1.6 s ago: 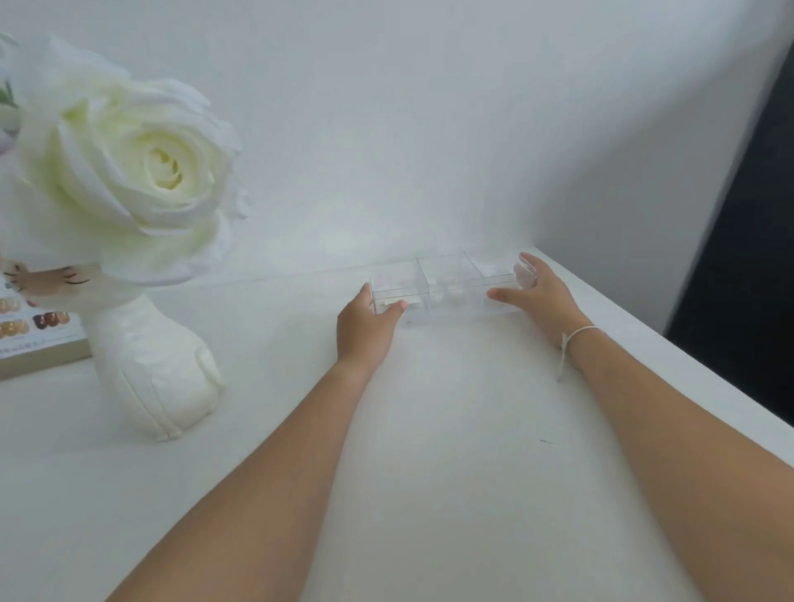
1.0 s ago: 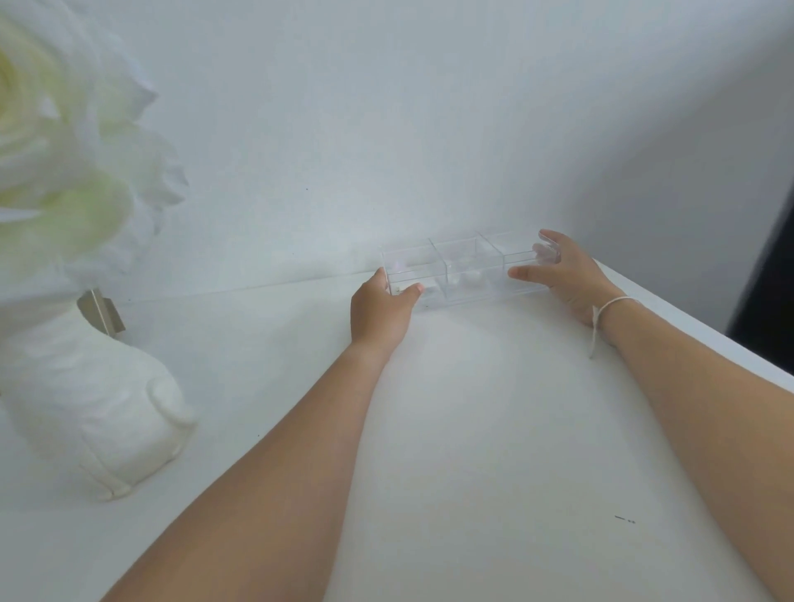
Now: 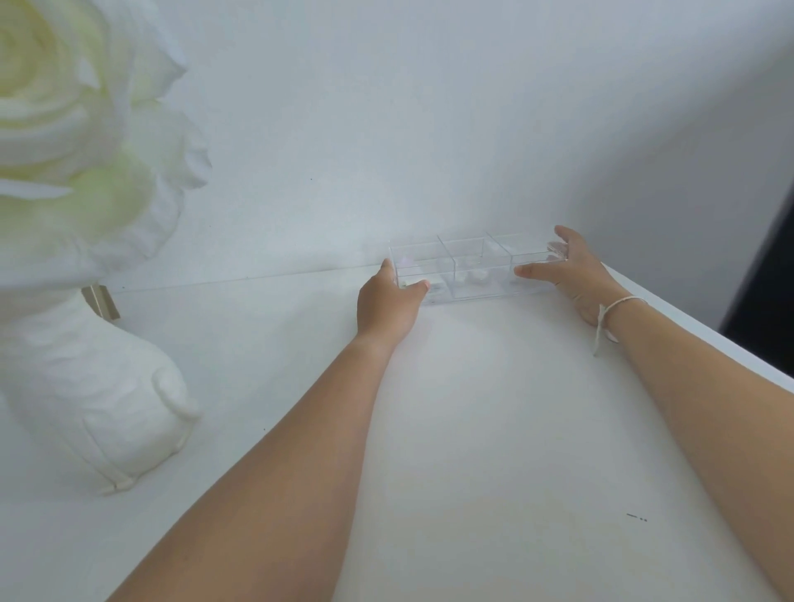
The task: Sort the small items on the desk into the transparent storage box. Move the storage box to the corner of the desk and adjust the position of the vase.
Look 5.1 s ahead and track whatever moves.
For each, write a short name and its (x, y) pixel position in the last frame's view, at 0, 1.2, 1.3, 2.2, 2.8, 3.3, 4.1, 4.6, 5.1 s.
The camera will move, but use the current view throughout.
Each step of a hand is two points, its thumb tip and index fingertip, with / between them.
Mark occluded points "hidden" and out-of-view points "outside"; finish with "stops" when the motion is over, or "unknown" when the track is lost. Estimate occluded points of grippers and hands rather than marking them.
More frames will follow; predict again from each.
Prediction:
white cat vase with flowers: (89, 379) (89, 379) (89, 379) (68, 360) (95, 344) (206, 284) (248, 248) stops
cream white rose: (81, 130) (81, 130) (81, 130) (199, 110) (241, 105) (347, 97) (364, 94) stops
left hand: (424, 278)/(409, 282) (27, 518)/(34, 504) outside (35, 435)/(58, 356) (80, 415)/(84, 344) (198, 336)/(196, 285) (247, 289)/(245, 251) (247, 293)/(245, 255) (161, 253)/(146, 229)
right hand: (514, 267)/(552, 226) (268, 452)/(301, 372) (200, 476)/(249, 384) (67, 439)/(122, 348) (108, 422)/(148, 339) (221, 340)/(244, 283) (264, 290)/(277, 250) (267, 293)/(282, 253) (268, 293)/(287, 252)

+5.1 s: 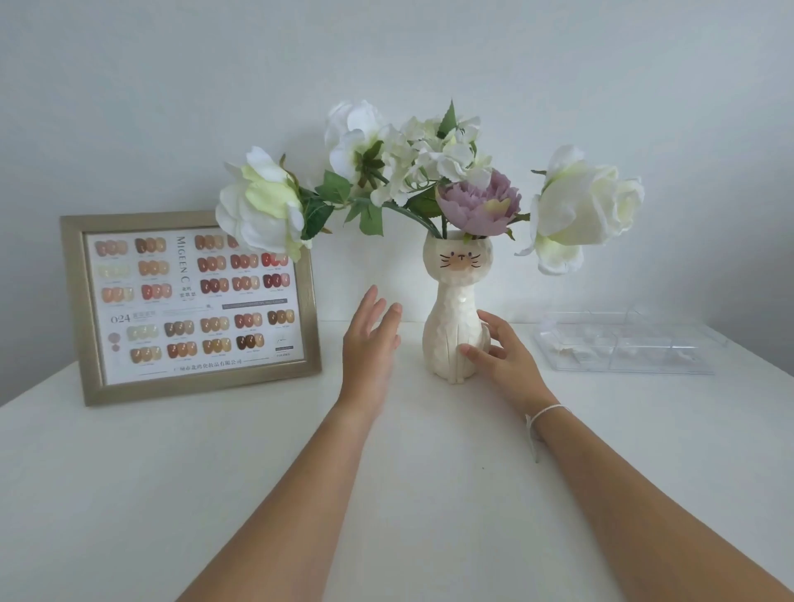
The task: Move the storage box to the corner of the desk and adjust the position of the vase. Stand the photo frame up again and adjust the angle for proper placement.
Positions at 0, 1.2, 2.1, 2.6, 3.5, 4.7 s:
white rose with green-tinted petals: (262, 205) (353, 157) (384, 186) (379, 189) stops
cream white rose: (586, 206) (586, 206) (576, 185) (529, 176) (552, 181) (552, 181)
left hand: (398, 306)/(377, 283) (354, 187)/(357, 173) (385, 210)/(389, 199) (382, 215)/(388, 208) (368, 229)/(350, 216) (62, 401)/(63, 369)
right hand: (461, 345)/(472, 311) (458, 344)/(471, 311) (559, 193)/(580, 183) (522, 182)/(521, 184) (536, 213)/(563, 205) (263, 373)/(295, 345)

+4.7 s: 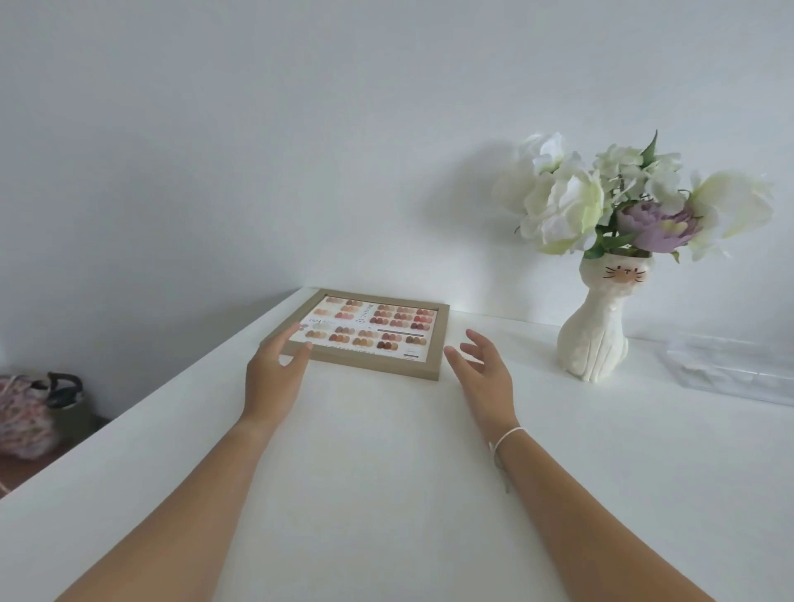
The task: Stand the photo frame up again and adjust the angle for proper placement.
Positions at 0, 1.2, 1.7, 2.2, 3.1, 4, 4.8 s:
gold photo frame with nail color chart: (366, 330) (369, 330) (366, 315) (360, 310) (365, 310) (374, 322) (367, 335)
left hand: (304, 341)/(300, 318) (288, 325)/(287, 346) (281, 329)/(285, 338) (271, 323)/(279, 327) (266, 330)/(272, 333) (386, 233)/(387, 191) (439, 233)/(431, 247)
right hand: (450, 345)/(467, 327) (446, 340)/(444, 320) (446, 334)/(442, 311) (451, 337)/(466, 309) (461, 362)/(470, 333) (461, 382)/(475, 354) (421, 425)/(438, 386)

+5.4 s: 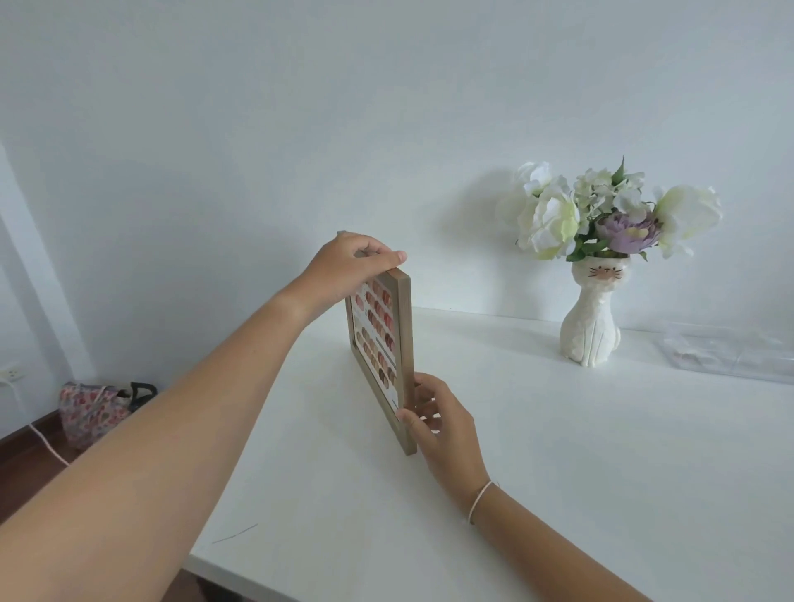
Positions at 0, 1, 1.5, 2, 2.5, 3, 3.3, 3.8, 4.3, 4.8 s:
gold photo frame with nail color chart: (378, 341) (383, 341) (382, 342) (382, 343) (398, 341) (413, 341) (412, 340) (413, 338) (408, 335) (402, 330)
left hand: (406, 253)/(400, 266) (395, 259)/(398, 250) (393, 259)/(399, 255) (394, 260)/(403, 258) (434, 261)/(437, 268) (470, 258)/(462, 273) (470, 257)/(463, 269) (466, 253)/(464, 266) (413, 242)/(419, 247) (346, 293)/(348, 285)
right hand: (399, 412)/(406, 379) (404, 406)/(404, 382) (410, 406)/(408, 385) (449, 388)/(440, 376) (490, 373)/(478, 369) (493, 378)/(484, 375) (492, 375)/(484, 371) (486, 355)/(479, 343) (445, 369)/(443, 352) (435, 379)/(442, 355)

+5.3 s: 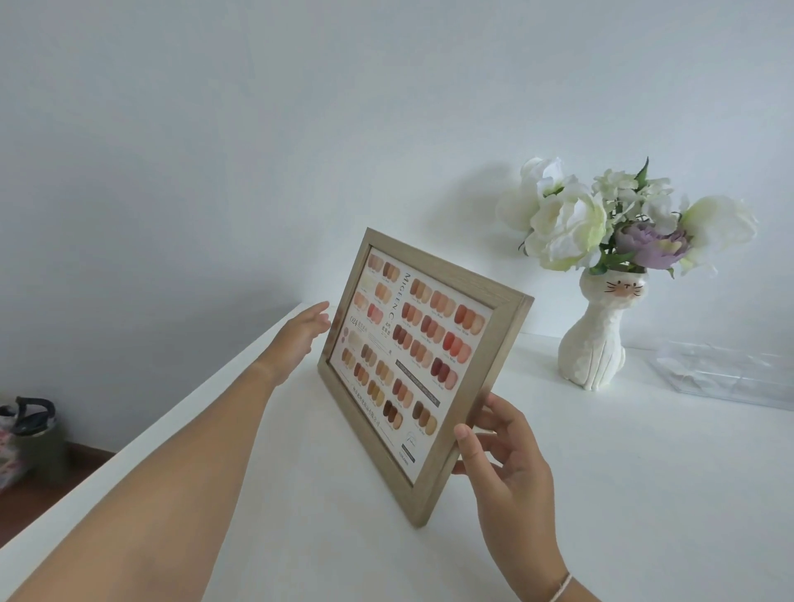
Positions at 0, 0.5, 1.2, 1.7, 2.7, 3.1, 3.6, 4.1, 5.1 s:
gold photo frame with nail color chart: (407, 356) (408, 357) (389, 363) (394, 371) (399, 370) (393, 366) (392, 365) (385, 358) (382, 306)
left hand: (327, 321)/(330, 301) (331, 331)/(351, 323) (284, 351)/(306, 337) (266, 385)/(286, 357) (259, 404)/(275, 378) (256, 405)/(273, 379) (255, 408)/(273, 380) (254, 402)/(269, 375) (285, 339)/(293, 316)
right hand: (460, 436)/(469, 398) (459, 436)/(466, 397) (486, 417)/(484, 387) (523, 396)/(518, 372) (497, 401)/(486, 390) (498, 406)/(487, 397) (520, 442)/(522, 425) (506, 426)/(504, 407) (480, 337)/(466, 336)

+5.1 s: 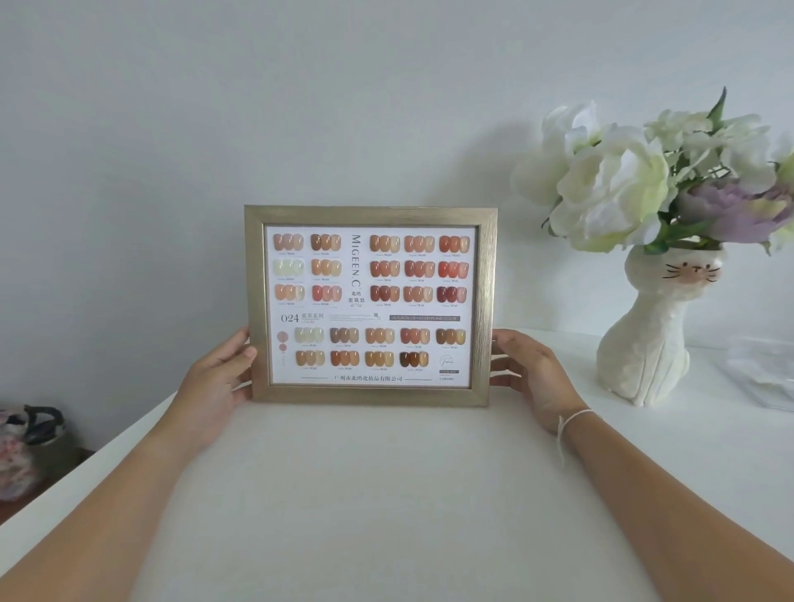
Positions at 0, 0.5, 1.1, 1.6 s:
gold photo frame with nail color chart: (370, 305) (371, 312) (374, 324) (374, 324)
left hand: (254, 349)/(264, 321) (252, 356)/(266, 327) (245, 375)/(255, 342) (245, 378)/(258, 344)
right hand: (495, 341)/(476, 340) (485, 361)/(480, 367) (496, 391)/(490, 378) (495, 392)/(489, 377)

